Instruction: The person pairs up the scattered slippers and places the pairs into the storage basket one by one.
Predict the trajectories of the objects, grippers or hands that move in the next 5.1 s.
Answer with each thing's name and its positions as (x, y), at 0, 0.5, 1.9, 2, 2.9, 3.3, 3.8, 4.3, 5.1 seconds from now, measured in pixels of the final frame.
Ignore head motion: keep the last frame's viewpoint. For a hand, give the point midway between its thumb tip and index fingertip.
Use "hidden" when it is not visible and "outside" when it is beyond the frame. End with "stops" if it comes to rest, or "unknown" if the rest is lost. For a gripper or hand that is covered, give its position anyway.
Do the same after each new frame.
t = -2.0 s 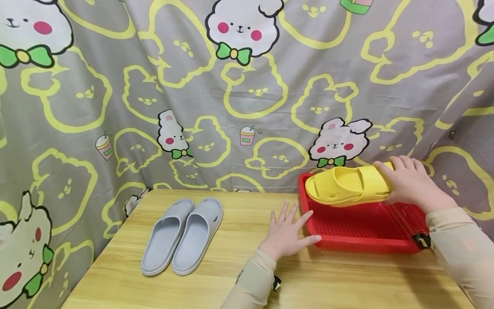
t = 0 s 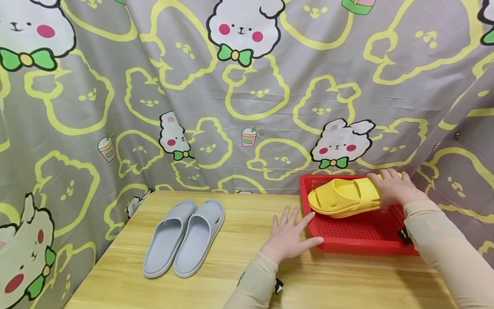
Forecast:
right hand: (380, 195) (381, 196) (379, 204) (379, 204) (376, 201) (373, 199) (373, 192) (373, 185) (372, 177)

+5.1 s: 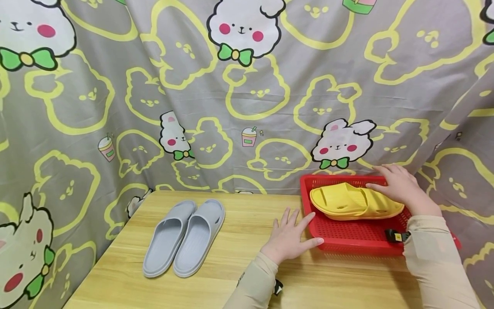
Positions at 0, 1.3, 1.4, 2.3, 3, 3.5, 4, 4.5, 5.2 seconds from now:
left hand: (321, 226) (319, 226) (318, 226) (287, 226) (262, 225) (247, 222) (232, 222) (215, 219) (197, 217)
right hand: (373, 178) (367, 187) (366, 188) (346, 200) (327, 207) (312, 211) (297, 214) (284, 216) (260, 220)

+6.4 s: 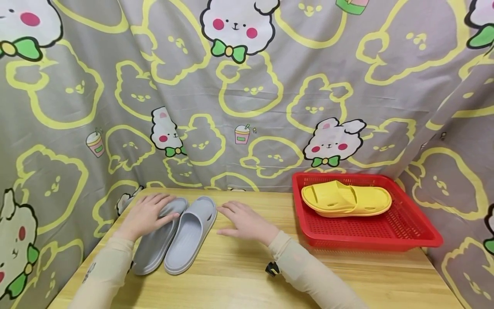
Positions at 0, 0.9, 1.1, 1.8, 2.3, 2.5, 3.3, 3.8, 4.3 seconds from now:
right hand: (217, 221) (206, 222) (205, 222) (201, 215) (199, 213) (199, 211) (201, 210) stops

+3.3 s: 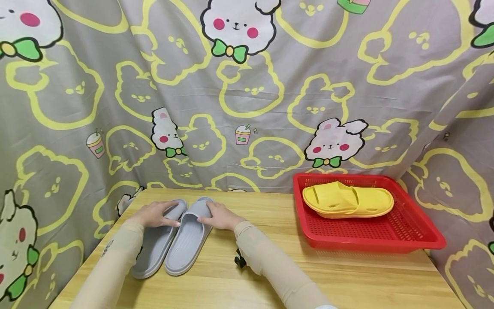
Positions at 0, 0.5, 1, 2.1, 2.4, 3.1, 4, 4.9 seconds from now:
gray slipper: (157, 239) (156, 239) (154, 240) (150, 241) (149, 238) (149, 230) (149, 227) (151, 219)
gray slipper: (191, 235) (192, 235) (192, 235) (194, 233) (195, 232) (196, 230) (204, 227) (215, 215)
left hand: (178, 214) (174, 215) (170, 216) (159, 215) (158, 212) (155, 206) (146, 203) (139, 201)
right hand: (202, 211) (204, 210) (204, 210) (207, 211) (208, 209) (211, 210) (221, 211) (235, 204)

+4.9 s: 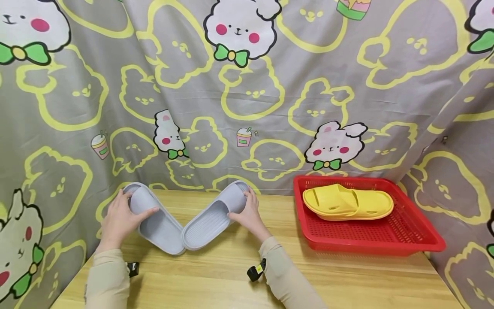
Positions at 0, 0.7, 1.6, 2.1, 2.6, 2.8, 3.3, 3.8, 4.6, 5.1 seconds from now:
gray slipper: (154, 219) (158, 214) (158, 214) (161, 205) (169, 200) (173, 199) (180, 200) (188, 200) (196, 201) (200, 201)
gray slipper: (216, 215) (223, 208) (231, 197) (232, 196) (235, 193) (235, 194) (236, 193) (237, 193) stops
left hand: (141, 202) (139, 200) (134, 202) (138, 196) (150, 193) (154, 193) (162, 194) (162, 193) (177, 197) (181, 197)
right hand: (235, 205) (243, 200) (251, 196) stops

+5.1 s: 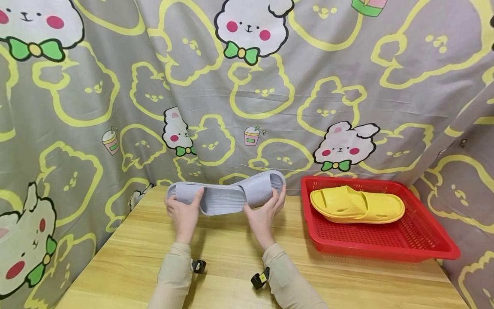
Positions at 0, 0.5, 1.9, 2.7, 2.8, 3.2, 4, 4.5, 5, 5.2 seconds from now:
gray slipper: (207, 199) (210, 195) (217, 196) (221, 196) (221, 197) (220, 198) (223, 202) (229, 200) (231, 198) (232, 197)
gray slipper: (247, 191) (253, 189) (261, 188) (263, 186) (263, 186) (262, 187) (261, 191) stops
left hand: (189, 195) (192, 192) (193, 198) (197, 200) (198, 201) (198, 205) (201, 208) (207, 208) (210, 205) (211, 205)
right hand: (259, 197) (263, 195) (270, 193) (274, 191) (274, 191) (273, 192) (271, 193) stops

